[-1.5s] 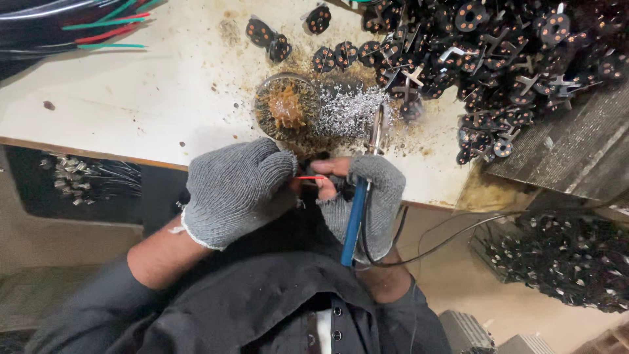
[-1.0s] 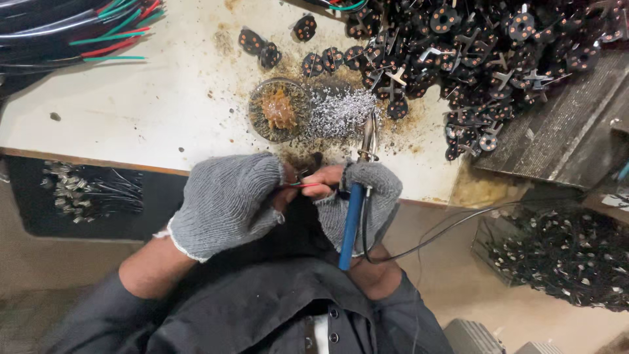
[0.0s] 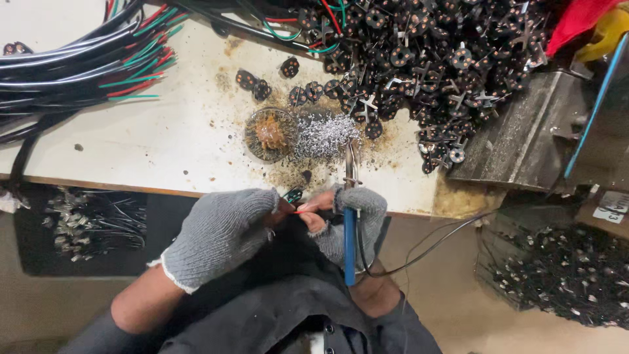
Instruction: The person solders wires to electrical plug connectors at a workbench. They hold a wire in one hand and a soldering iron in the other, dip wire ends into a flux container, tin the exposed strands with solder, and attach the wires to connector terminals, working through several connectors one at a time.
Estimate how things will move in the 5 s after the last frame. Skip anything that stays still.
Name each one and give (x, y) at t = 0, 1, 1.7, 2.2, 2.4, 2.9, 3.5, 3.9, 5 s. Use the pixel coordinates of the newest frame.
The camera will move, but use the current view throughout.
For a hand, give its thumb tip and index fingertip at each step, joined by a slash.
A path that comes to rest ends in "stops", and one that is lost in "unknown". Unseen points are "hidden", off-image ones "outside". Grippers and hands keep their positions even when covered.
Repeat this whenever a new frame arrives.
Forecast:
blue-handled soldering iron: (350, 212) (360, 221) (350, 192) (349, 201) (346, 214) (340, 225) (322, 207) (320, 210) (320, 235)
black cable with red and green wires: (288, 210) (224, 188) (215, 127) (209, 139) (234, 217) (275, 236) (274, 196) (276, 197) (275, 189)
round black plug connector: (294, 196) (224, 144) (226, 86) (216, 95) (256, 181) (299, 210) (283, 187) (283, 189) (280, 182)
left hand: (273, 231)/(279, 216) (253, 188)/(236, 199) (246, 132)/(229, 132) (244, 137)/(224, 146) (254, 237)/(240, 226) (280, 258)/(271, 246) (275, 207)/(266, 188) (275, 202)/(265, 193) (278, 200)/(269, 188)
right hand: (303, 214)/(332, 197) (333, 208)/(338, 197) (309, 180)/(334, 172) (309, 189)/(342, 181) (298, 205)/(328, 199) (296, 211)/(302, 202) (288, 189)/(301, 189) (282, 201)/(295, 181) (298, 240)/(303, 216)

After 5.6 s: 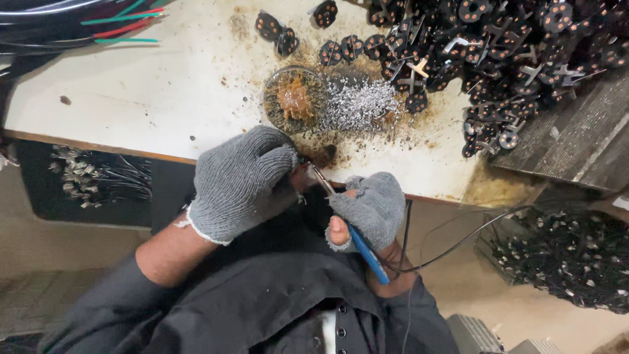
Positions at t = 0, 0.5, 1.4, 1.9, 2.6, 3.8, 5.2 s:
blue-handled soldering iron: (348, 222) (341, 222) (377, 204) (363, 222) (363, 222) (384, 210) (348, 208)
round black plug connector: (352, 48) (352, 48) (352, 48) (352, 48) (352, 48) (343, 171) (325, 177)
left hand: (306, 178)/(288, 170) (300, 176)/(288, 169) (297, 181)/(288, 167) (297, 178)/(286, 169) (294, 181)/(289, 168) (293, 176)/(286, 172) (297, 172)/(290, 166)
right hand: (319, 220)/(325, 204) (320, 218)/(322, 206) (357, 224)/(372, 175) (341, 218)/(345, 203) (341, 215)/(347, 206) (351, 177)/(367, 171) (327, 192)/(320, 201)

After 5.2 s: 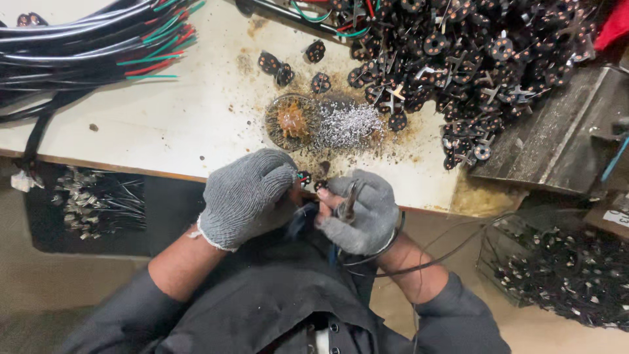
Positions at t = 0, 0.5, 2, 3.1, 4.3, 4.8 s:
blue-handled soldering iron: (344, 214) (364, 203) (356, 192) (355, 197) (375, 216) (366, 213)
black cable with red and green wires: (54, 102) (54, 102) (48, 114) (91, 185) (254, 228) (285, 213)
round black plug connector: (321, 185) (332, 164) stops
left hand: (296, 185)/(290, 179) (293, 193)/(285, 185) (63, 143)/(40, 124) (110, 236)/(130, 176) (236, 260)/(267, 210) (301, 223)/(293, 209)
right hand: (324, 202)/(318, 209) (321, 187)/(333, 166) (319, 171)/(332, 167) (313, 180)/(331, 174) (321, 212)/(324, 207) (318, 219)/(321, 210)

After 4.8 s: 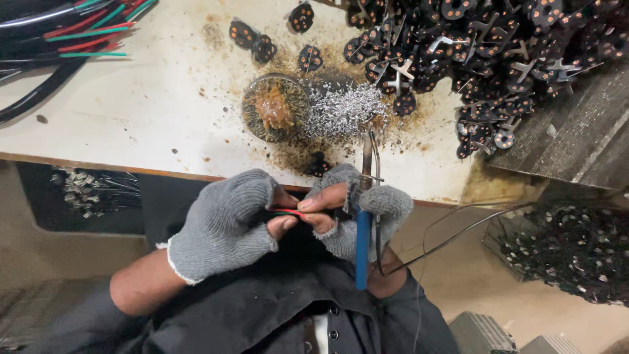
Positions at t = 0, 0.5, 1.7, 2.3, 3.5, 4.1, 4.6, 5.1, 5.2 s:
blue-handled soldering iron: (365, 210) (373, 205) (376, 200) (369, 202) (379, 197) (367, 190) (363, 215) (360, 227) (356, 232)
black cable with red and green wires: (273, 210) (268, 205) (280, 207) (277, 204) (184, 146) (209, 111) (259, 197) (279, 192) (281, 190)
round black plug connector: (319, 168) (319, 168) (319, 168) (319, 168) (314, 175) (307, 172) stops
left hand: (289, 225)/(280, 209) (291, 212)/(281, 213) (294, 208)/(280, 209) (290, 216)/(288, 197) (230, 150)/(215, 154) (252, 113)/(229, 114) (285, 202)/(274, 195) (297, 202)/(284, 186) (296, 205)/(282, 187)
right hand: (311, 217)/(315, 206) (312, 209)/(325, 203) (316, 205)/(340, 183) (308, 199)/(323, 186) (328, 185)/(375, 186) (320, 176)/(345, 179) (321, 212)/(332, 183) (331, 235)/(342, 200) (330, 235)/(339, 202)

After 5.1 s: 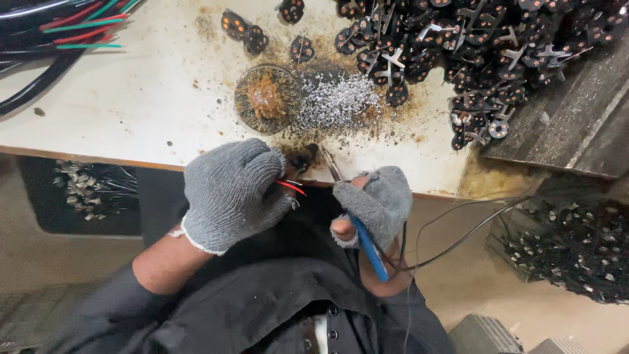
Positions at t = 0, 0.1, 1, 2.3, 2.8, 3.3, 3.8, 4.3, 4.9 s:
blue-handled soldering iron: (355, 216) (352, 221) (342, 221) (340, 222) (351, 220) (345, 218) (361, 188) (351, 187) (367, 196)
black cable with red and green wires: (273, 181) (275, 179) (279, 180) (280, 181) (279, 181) (279, 180) (278, 181) (279, 186) (287, 191)
left hand: (291, 192)/(278, 175) (291, 195)/(276, 176) (286, 192)/(278, 173) (289, 185)/(279, 172) (285, 188)/(282, 173) (288, 191)/(282, 171) (285, 188)/(280, 174) (282, 202)/(276, 183) (298, 199)/(292, 187)
right hand: (326, 225)/(337, 191) (325, 224)/(334, 192) (321, 218)/(319, 202) (325, 217)/(319, 204) (327, 218)/(331, 201) (318, 223)/(331, 194) (343, 172)/(332, 151) (309, 175)/(324, 173) (313, 188)/(327, 190)

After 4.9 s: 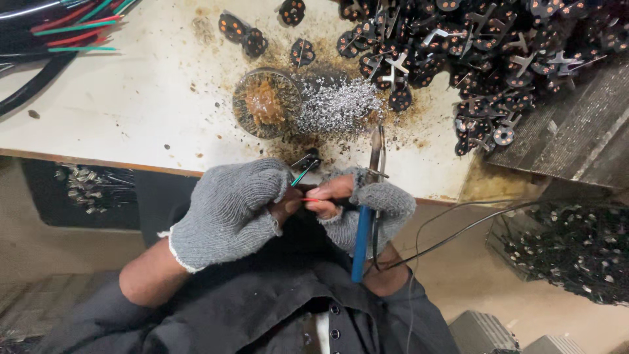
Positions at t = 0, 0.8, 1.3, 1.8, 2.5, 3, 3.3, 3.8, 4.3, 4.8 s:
blue-handled soldering iron: (367, 205) (363, 213) (361, 193) (368, 184) (365, 205) (352, 210) (330, 196) (330, 193) (333, 206) (329, 228)
black cable with red and green wires: (285, 198) (279, 204) (179, 102) (189, 95) (231, 225) (270, 235) (265, 188) (274, 177) (274, 180) (275, 173)
round black plug connector: (310, 162) (289, 154) (182, 32) (194, 25) (277, 187) (304, 207) (285, 178) (284, 169) stops
left hand: (296, 207)/(290, 195) (291, 221)/(284, 208) (226, 108)/(201, 108) (234, 104)/(211, 105) (261, 253)/(248, 238) (287, 262)/(272, 242) (270, 201)/(262, 188) (273, 192)/(262, 172) (278, 183)/(267, 177) (277, 190)/(269, 173)
right hand: (311, 195)/(326, 198) (312, 214)/(355, 194) (322, 171)/(358, 171) (322, 167)/(356, 162) (301, 199)/(320, 181) (311, 203)/(315, 196) (292, 190)/(302, 182) (288, 185)/(303, 180) (287, 213)/(304, 177) (303, 233)/(306, 208)

